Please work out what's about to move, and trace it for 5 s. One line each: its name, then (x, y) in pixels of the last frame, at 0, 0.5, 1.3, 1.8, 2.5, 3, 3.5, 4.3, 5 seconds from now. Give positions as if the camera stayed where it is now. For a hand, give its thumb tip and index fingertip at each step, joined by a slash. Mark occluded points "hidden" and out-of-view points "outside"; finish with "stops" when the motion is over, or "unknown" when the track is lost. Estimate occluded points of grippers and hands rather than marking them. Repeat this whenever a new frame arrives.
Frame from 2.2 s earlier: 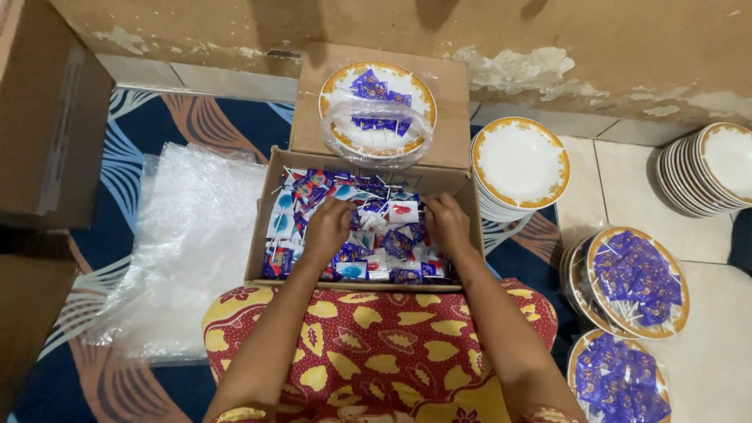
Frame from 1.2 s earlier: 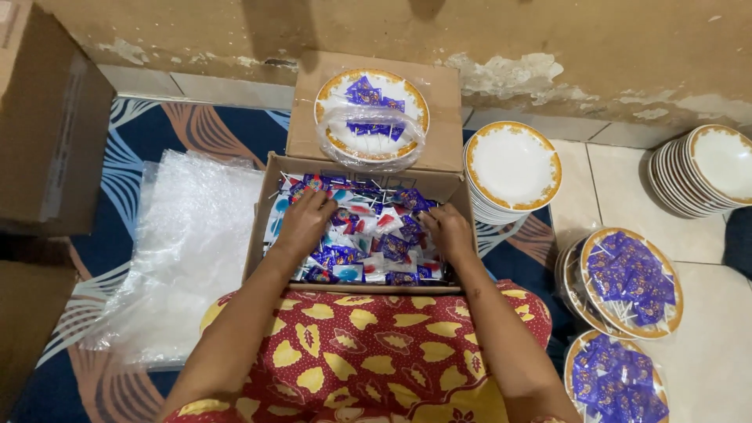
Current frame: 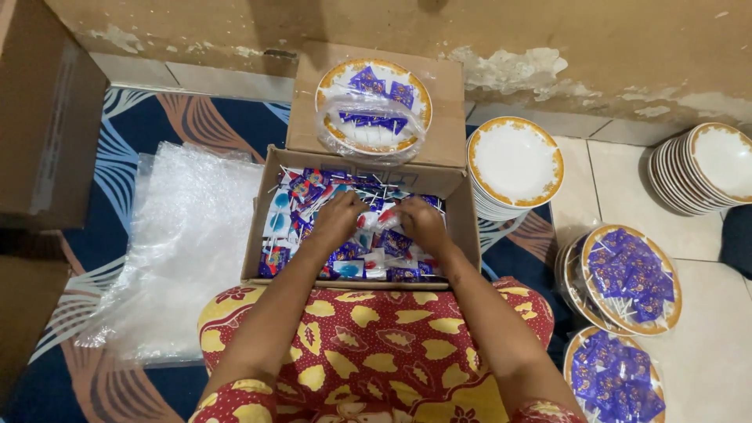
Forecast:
purple lollipop: hidden hidden (388, 222) (389, 151) hidden hidden hidden hidden hidden
purple lollipop: hidden hidden hidden hidden hidden hidden (353, 202) (342, 141) hidden
left hand: (355, 216)/(367, 211) (362, 204)/(365, 207) (315, 219)/(315, 219) (337, 175)/(334, 177) (330, 167)/(338, 157) (359, 219)/(347, 215) (342, 206)/(344, 196) (327, 170)/(328, 166) (341, 188)/(346, 181)
right hand: (400, 213)/(392, 210) (391, 236)/(395, 229) (408, 223)/(400, 218) (409, 176)/(409, 172) (412, 159)/(406, 152) (392, 218)/(393, 212) (388, 217)/(389, 214) (418, 173)/(421, 173) (413, 185)/(417, 187)

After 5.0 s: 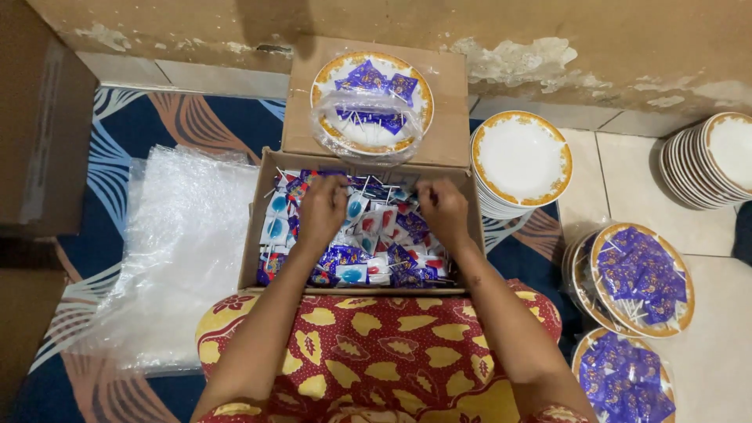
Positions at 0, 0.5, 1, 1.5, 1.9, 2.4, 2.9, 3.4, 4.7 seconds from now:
purple lollipop: hidden hidden (357, 198) (348, 199) (353, 132) hidden hidden hidden hidden
purple lollipop: hidden hidden (396, 213) (405, 207) (396, 133) hidden hidden hidden hidden
left hand: (342, 192)/(348, 185) (375, 227)/(364, 232) (360, 204)/(362, 206) (350, 216)/(353, 216) (345, 151)/(346, 157) (349, 111)/(351, 108) (342, 189)/(349, 185) (341, 216)/(347, 212) (347, 225)/(338, 221)
right hand: (418, 188)/(422, 191) (394, 222)/(398, 222) (402, 231)/(404, 228) (415, 231)/(414, 233) (410, 164)/(413, 162) (400, 123)/(399, 123) (402, 225)/(400, 214) (385, 252)/(389, 231) (397, 223)/(382, 202)

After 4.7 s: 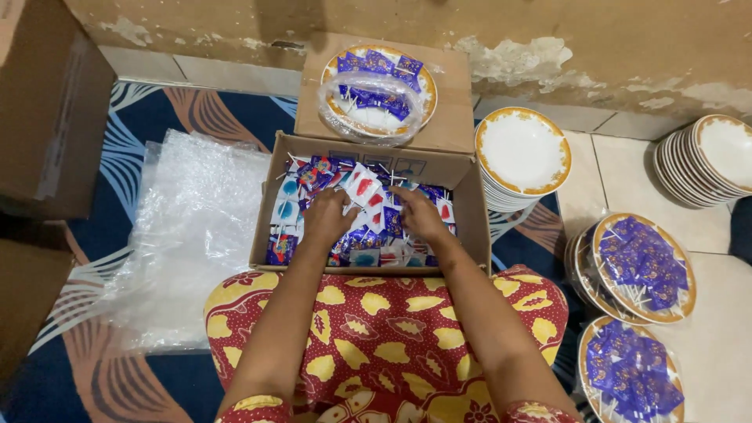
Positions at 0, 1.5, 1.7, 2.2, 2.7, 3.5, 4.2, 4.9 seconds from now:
purple lollipop: hidden (339, 172) (336, 166) (357, 109) (369, 105) hidden hidden hidden
purple lollipop: hidden (382, 187) (386, 158) (394, 110) (386, 106) hidden hidden hidden
purple lollipop: hidden hidden hidden hidden hidden hidden (351, 146) (369, 103)
purple lollipop: hidden hidden hidden hidden hidden hidden (409, 168) (384, 106)
left hand: (355, 211)/(346, 207) (329, 199)/(330, 195) (329, 194)/(329, 191) (348, 140)/(347, 137) (348, 110)/(351, 93) (347, 206)/(340, 192) (332, 183)/(333, 179) (347, 106)/(350, 95)
right hand: (404, 210)/(389, 189) (384, 222)/(381, 218) (384, 193)/(381, 193) (404, 131)/(412, 130) (402, 107)/(404, 102) (402, 223)/(405, 231) (420, 199)/(416, 198) (396, 103)/(403, 103)

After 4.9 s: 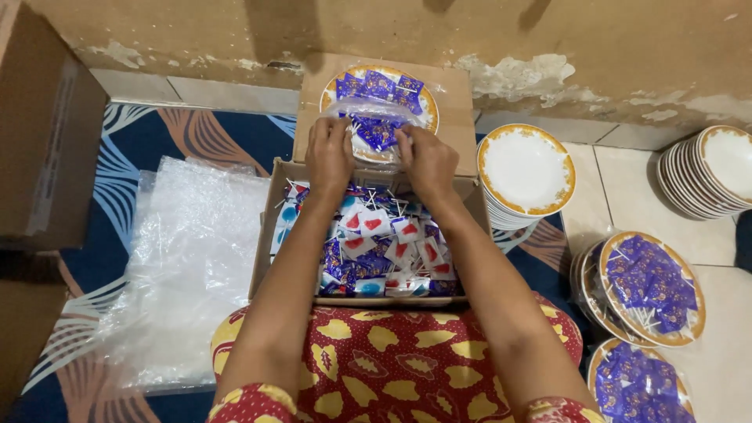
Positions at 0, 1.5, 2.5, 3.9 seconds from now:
left hand: (346, 134)/(348, 124) (328, 196)/(325, 198) (366, 219)/(370, 216) (294, 203)/(298, 190)
right hand: (397, 133)/(404, 131) (425, 230)/(419, 226) (419, 219)/(424, 225) (419, 197)/(414, 191)

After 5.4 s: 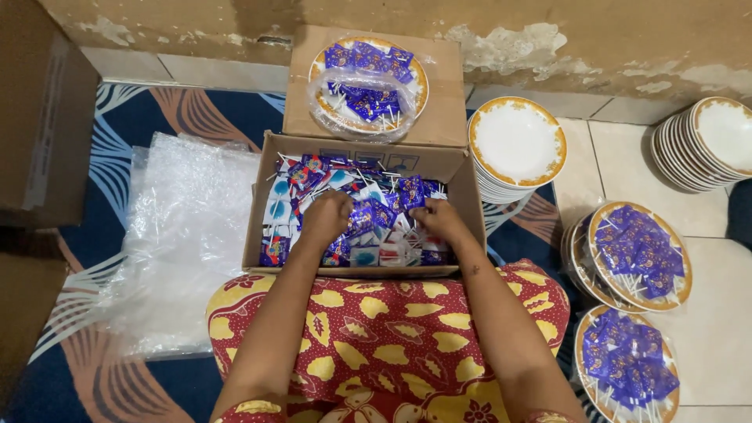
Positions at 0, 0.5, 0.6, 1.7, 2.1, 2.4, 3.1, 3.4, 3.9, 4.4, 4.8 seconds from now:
purple lollipop: hidden (338, 182) (341, 182) (361, 100) hidden hidden hidden hidden hidden hidden hidden
purple lollipop: (410, 194) (403, 187) (400, 188) (379, 100) hidden hidden hidden hidden hidden hidden hidden
purple lollipop: hidden hidden hidden hidden (358, 220) (358, 220) (350, 213) (351, 219) (354, 212) (352, 107) (359, 103)
purple lollipop: hidden hidden hidden hidden (380, 212) (380, 212) (380, 212) (380, 212) (380, 212) (383, 106) (379, 102)
left hand: (349, 209)/(350, 208) (340, 199)/(331, 202) (347, 209)/(336, 211) (339, 112)/(340, 95) (337, 194)/(346, 192) (337, 216)/(334, 213) (337, 208)/(332, 208) (330, 220)/(328, 220) (338, 221)/(335, 219) (341, 126)/(334, 127) (335, 112)/(335, 94)
right hand: (412, 216)/(415, 221) (410, 213)/(408, 210) (410, 216)/(406, 209) (390, 108)/(397, 103) (403, 203)/(402, 204) (401, 232)/(402, 229) (407, 224)/(407, 221) (407, 218)/(407, 218) (403, 210)/(401, 208) (399, 133)/(403, 136) (395, 108)/(400, 106)

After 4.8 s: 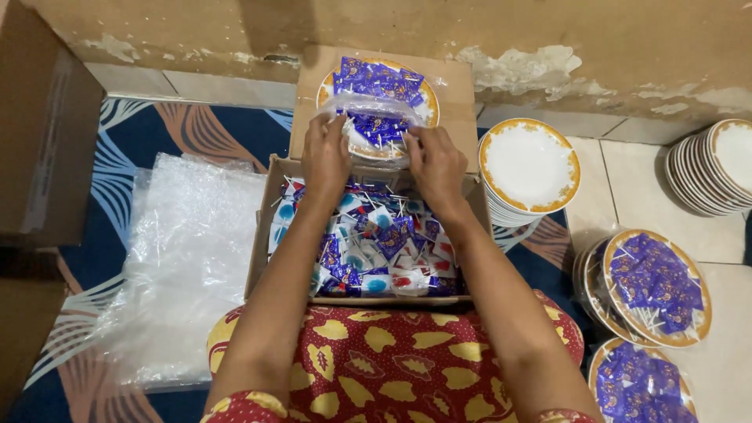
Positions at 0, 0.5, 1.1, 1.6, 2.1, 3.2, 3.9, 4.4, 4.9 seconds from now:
purple lollipop: hidden hidden hidden hidden hidden hidden hidden (354, 234) (338, 167)
purple lollipop: hidden hidden hidden hidden hidden hidden hidden (406, 200) (394, 170)
left hand: (342, 137)/(343, 119) (340, 228)/(338, 225) (343, 241)/(339, 234) (347, 224)/(353, 226) (329, 207)/(332, 209) (327, 194)/(329, 190) (331, 224)/(333, 222) (346, 247)/(348, 254) (321, 194)/(318, 194)
right hand: (406, 136)/(410, 133) (370, 253)/(393, 264) (405, 244)/(410, 245) (410, 229)/(410, 234) (405, 221)/(409, 221) (423, 188)/(425, 187) (410, 221)/(402, 217) (418, 208)/(422, 207) (402, 201)/(399, 194)

